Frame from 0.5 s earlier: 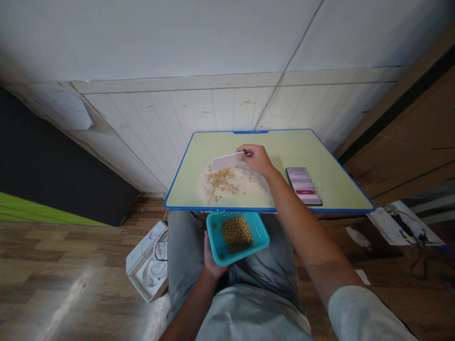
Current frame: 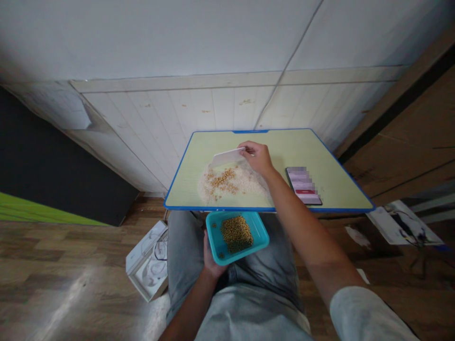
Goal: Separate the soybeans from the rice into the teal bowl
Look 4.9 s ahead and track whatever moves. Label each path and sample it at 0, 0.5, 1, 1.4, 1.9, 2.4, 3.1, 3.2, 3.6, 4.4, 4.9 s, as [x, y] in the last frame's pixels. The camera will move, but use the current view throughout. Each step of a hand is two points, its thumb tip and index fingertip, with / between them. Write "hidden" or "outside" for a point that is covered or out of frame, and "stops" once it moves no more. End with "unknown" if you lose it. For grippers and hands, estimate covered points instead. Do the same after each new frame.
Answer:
white plastic scraper card: [228, 156] [228, 165] [233, 162] [229, 168] [238, 156] [240, 151] [237, 159] [235, 159] [234, 164] [232, 167] [234, 160]
right hand: [237, 152]/[236, 151] [234, 160]/[235, 159] [240, 152]/[242, 152] [234, 157]/[236, 155] [244, 145]/[244, 144] [246, 138]/[250, 144] [240, 145]/[243, 147] [239, 146]/[242, 148] [238, 149]/[241, 149] [234, 155]/[239, 151] [239, 151]/[243, 147]

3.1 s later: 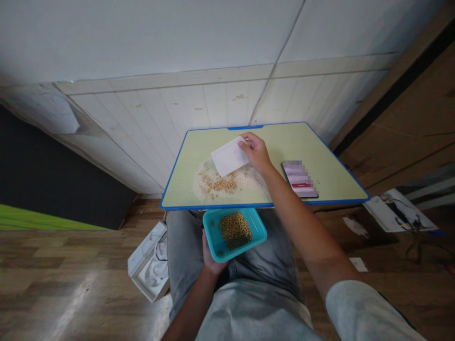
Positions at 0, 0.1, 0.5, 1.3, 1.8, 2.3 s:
right hand: [233, 141]/[237, 144] [231, 143]/[235, 144] [230, 146]/[234, 146] [227, 152]/[232, 148] [232, 148]/[236, 143] [233, 153]/[235, 148]

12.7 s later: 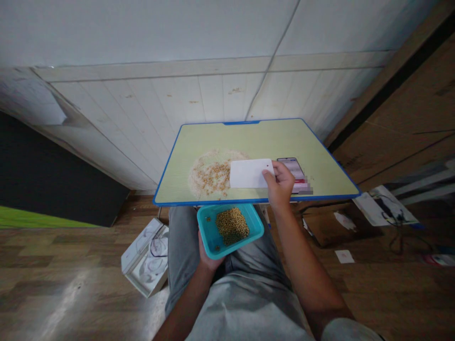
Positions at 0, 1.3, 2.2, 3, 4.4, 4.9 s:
white plastic scraper card: [252, 173] [242, 182] [272, 159] [246, 185] [261, 177] [256, 179]
right hand: [259, 169]/[263, 166] [250, 176]/[251, 173] [284, 165]/[292, 161] [254, 183]/[260, 180] [269, 181]/[279, 179] [264, 182]/[273, 180]

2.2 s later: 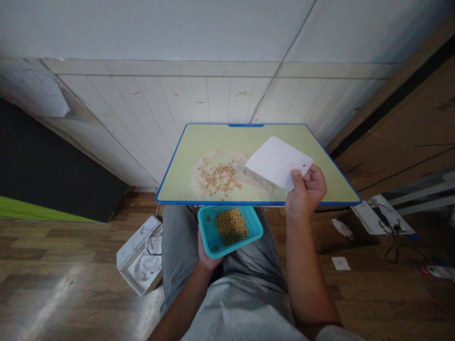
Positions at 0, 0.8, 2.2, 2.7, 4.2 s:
white plastic scraper card: [279, 163] [252, 187] [267, 180] [262, 182] [257, 185]
right hand: [291, 169]/[298, 166] [261, 186]/[267, 183] [275, 184]/[284, 183] [270, 185]/[279, 184] [267, 186]/[276, 185]

